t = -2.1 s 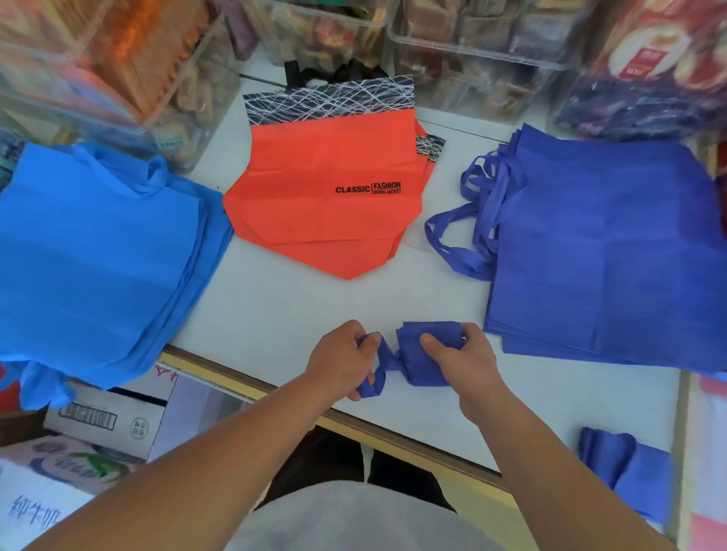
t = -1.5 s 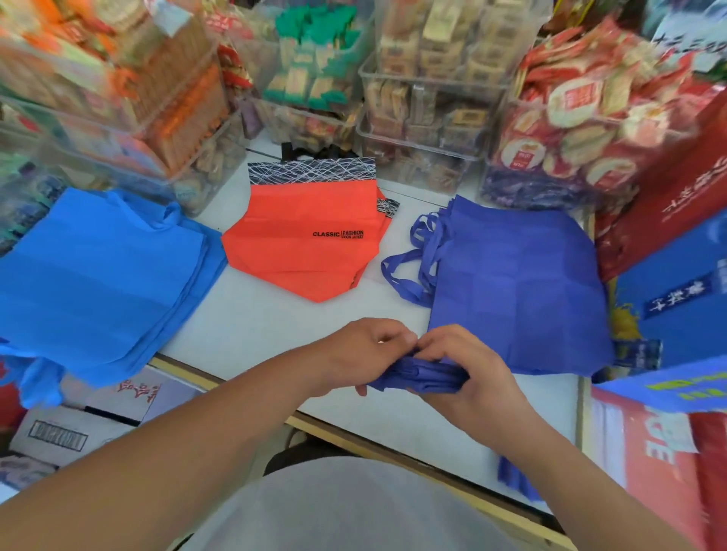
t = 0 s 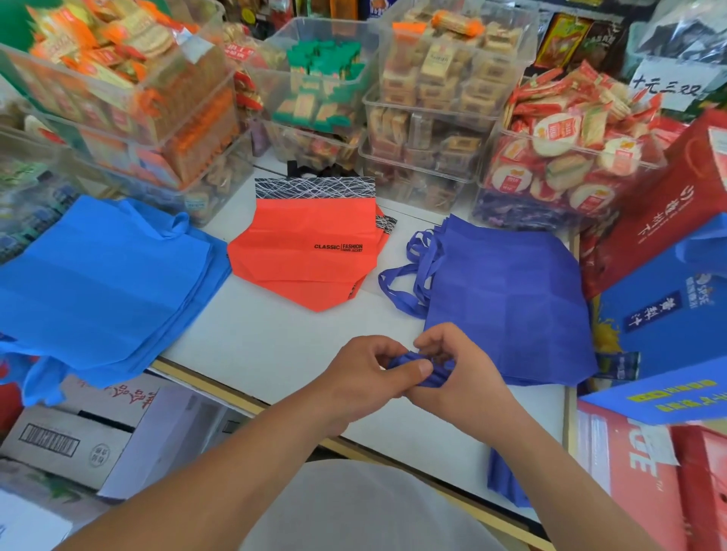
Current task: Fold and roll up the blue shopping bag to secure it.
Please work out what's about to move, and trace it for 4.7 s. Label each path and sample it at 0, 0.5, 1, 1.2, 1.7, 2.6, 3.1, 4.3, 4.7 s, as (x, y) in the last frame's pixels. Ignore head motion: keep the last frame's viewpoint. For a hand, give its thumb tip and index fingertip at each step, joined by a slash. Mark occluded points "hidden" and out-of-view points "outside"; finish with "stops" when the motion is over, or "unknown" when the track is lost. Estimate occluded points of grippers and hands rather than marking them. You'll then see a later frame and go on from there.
dark blue shopping bag: (420, 369) (425, 372) (430, 378) (432, 382) (435, 389) (411, 363) (366, 345) (520, 432) (521, 432)
left hand: (430, 361)/(417, 362) (403, 337)/(417, 347) (403, 347)/(408, 360) (411, 346)/(415, 360) (408, 366)/(412, 368) (385, 355)/(397, 348) (337, 331)/(353, 329) (519, 420)/(502, 388) (507, 421)/(500, 403)
right hand: (402, 389)/(418, 349) (417, 373)/(417, 357) (413, 379)/(412, 363) (424, 375)/(419, 361) (415, 391)/(416, 374) (396, 363)/(399, 353) (362, 343)/(362, 336) (533, 431)/(528, 425) (522, 459)/(520, 439)

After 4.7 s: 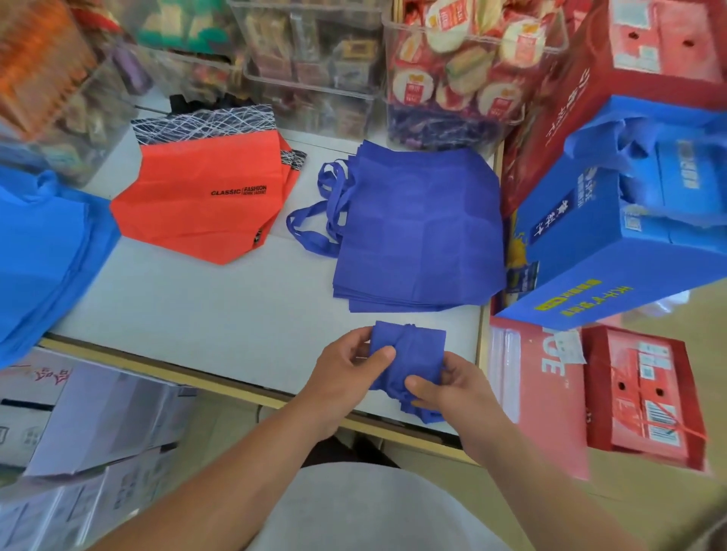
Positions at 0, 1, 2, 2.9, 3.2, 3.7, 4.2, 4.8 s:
dark blue shopping bag: (408, 356) (382, 383) (390, 387) stops
dark blue shopping bag: (421, 225) (421, 225) (430, 224) (298, 237) (288, 245) (267, 266) (249, 276) (230, 303)
left hand: (390, 347)/(388, 330) (380, 384)/(364, 362) (354, 275)/(346, 278) (169, 203)/(182, 194) (186, 279)/(195, 268) (175, 334)/(191, 293) (164, 289)/(159, 296) (127, 250)/(133, 236)
right hand: (408, 380)/(411, 362) (417, 390)/(428, 352) (417, 297)/(421, 294) (252, 278)/(269, 271) (228, 294)/(254, 284) (222, 317)/(250, 300) (218, 347)/(260, 319) (275, 305)/(309, 303)

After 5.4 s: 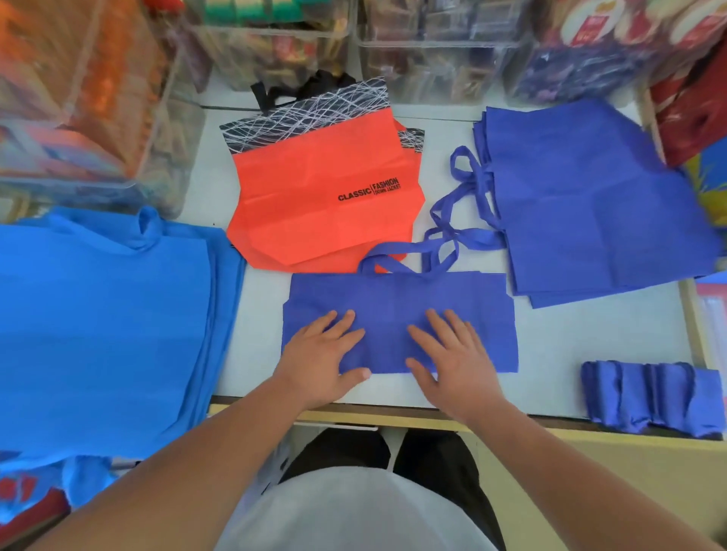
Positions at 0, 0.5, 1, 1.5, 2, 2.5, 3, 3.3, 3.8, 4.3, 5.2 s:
dark blue shopping bag: (400, 323) (397, 320) (395, 330) (411, 313) (454, 278) (449, 276) (460, 325) (465, 328) (454, 326) (448, 342) (442, 340)
left hand: (367, 367)/(363, 327) (331, 348)/(333, 352) (319, 329)/(334, 321) (329, 352)/(340, 349) (410, 387)/(405, 344) (408, 372)/(405, 358) (446, 362)/(439, 309) (440, 340)/(445, 317) (397, 321)/(386, 321) (397, 319)/(397, 312) (425, 403)/(445, 384)
right hand: (412, 357)/(414, 332) (412, 377)/(414, 335) (467, 317)/(486, 314) (470, 274)/(491, 280) (426, 320)/(426, 308) (441, 358)/(420, 319) (466, 344)/(447, 349) (482, 313)/(480, 327) (457, 302)/(458, 264) (449, 316)/(439, 276) (422, 293)/(431, 287)

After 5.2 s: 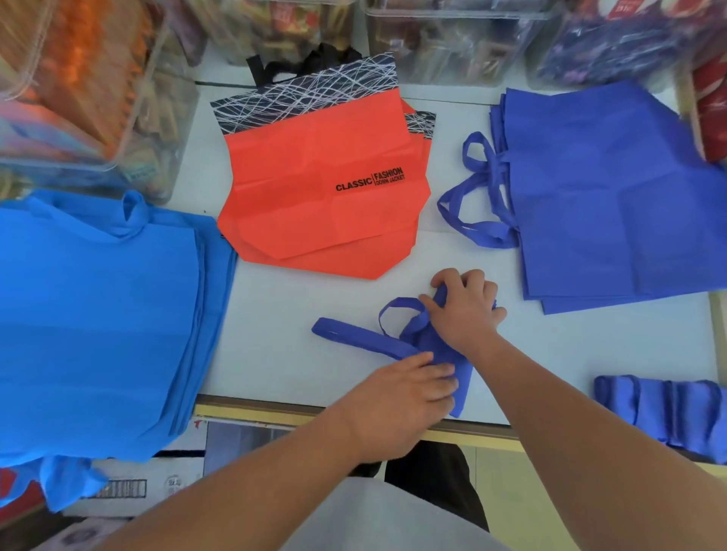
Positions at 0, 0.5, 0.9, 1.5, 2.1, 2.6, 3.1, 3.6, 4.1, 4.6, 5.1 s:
dark blue shopping bag: (445, 347) (448, 343) (441, 336) (425, 323) (438, 329) (435, 331) (430, 336) (430, 332) (438, 334) (439, 348) (506, 376)
left hand: (423, 415)/(446, 395) (429, 389)/(435, 363) (443, 333)/(409, 318) (415, 357)/(421, 328) (398, 352)/(400, 348) (372, 317)/(371, 334) (359, 312)/(356, 331) (362, 317)/(350, 312) (360, 292)/(362, 314) (373, 297)/(367, 319) (427, 339)/(420, 361)
right hand: (425, 294)/(436, 288) (468, 315)/(462, 295) (452, 324)/(446, 310) (433, 319)/(432, 292) (430, 327)/(428, 296) (438, 323)/(432, 294) (398, 335)/(417, 309) (406, 332)/(419, 313) (435, 320)/(463, 283) (432, 327)/(458, 331) (517, 384)/(510, 354)

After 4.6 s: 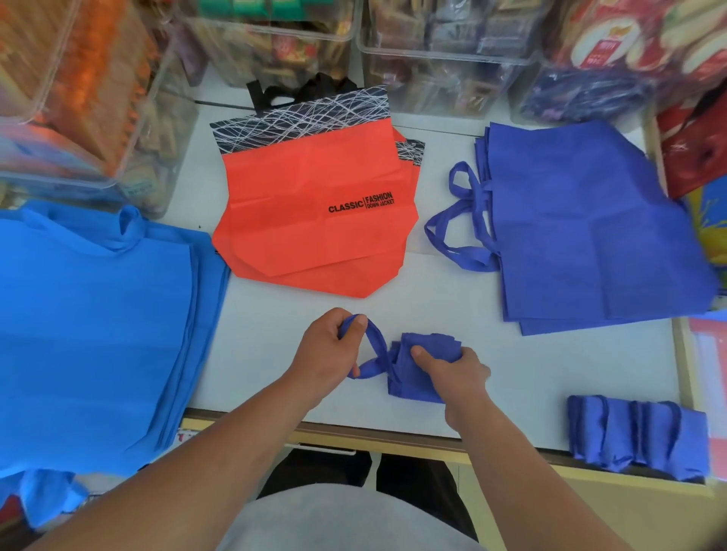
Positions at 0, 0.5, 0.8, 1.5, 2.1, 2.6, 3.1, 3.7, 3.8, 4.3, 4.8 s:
dark blue shopping bag: (423, 366) (483, 396) (551, 413) (603, 419) (600, 423) (590, 418) (577, 417) (620, 423) (621, 424) (601, 431) (609, 417)
left hand: (361, 316)/(355, 337) (411, 358)/(404, 379) (534, 359)/(522, 379) (564, 419)/(549, 374) (538, 402)/(518, 406) (541, 401)/(540, 411) (571, 390)/(524, 399) (590, 399)/(571, 400) (583, 404)/(563, 401) (556, 408)/(545, 413) (565, 404)/(548, 405)
right hand: (416, 345)/(441, 349) (492, 404)/(486, 376) (556, 433)/(567, 393) (597, 423)/(640, 412) (627, 403)/(630, 394) (566, 402)/(615, 407) (570, 436)/(575, 411) (607, 437)/(604, 402) (607, 448)/(606, 405) (584, 453)/(587, 429) (595, 418)/(607, 399)

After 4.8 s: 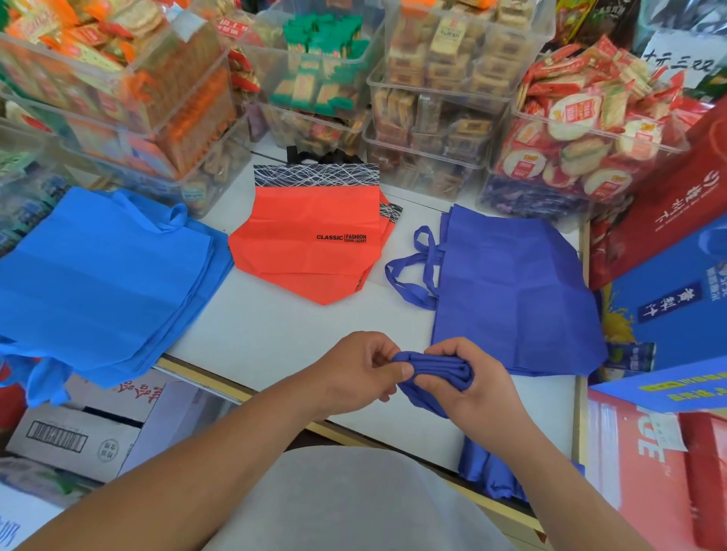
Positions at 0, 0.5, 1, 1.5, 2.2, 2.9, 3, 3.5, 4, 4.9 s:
dark blue shopping bag: (432, 378) (429, 375) (438, 376) (427, 361) (448, 388) (565, 411) (570, 415) (554, 410) (552, 418) (552, 418)
dark blue shopping bag: (517, 290) (517, 290) (517, 290) (517, 290) (517, 290) (517, 290) (517, 290) (517, 290) (516, 288) (486, 286)
left hand: (406, 365)/(399, 368) (409, 347)/(404, 356) (416, 337)/(422, 339) (413, 335)/(417, 317) (448, 376)/(446, 353) (555, 408)/(537, 409) (557, 410)/(539, 410) (485, 394)/(469, 385) (453, 349)/(437, 340) (412, 278)/(414, 281)
right hand: (421, 376)/(428, 362) (413, 381)/(418, 366) (428, 368)/(440, 350) (441, 350)/(438, 339) (465, 377)/(451, 379) (604, 434)/(596, 429) (607, 435)/(597, 429) (535, 410)/(541, 382) (547, 378)/(545, 370) (520, 328)/(507, 331)

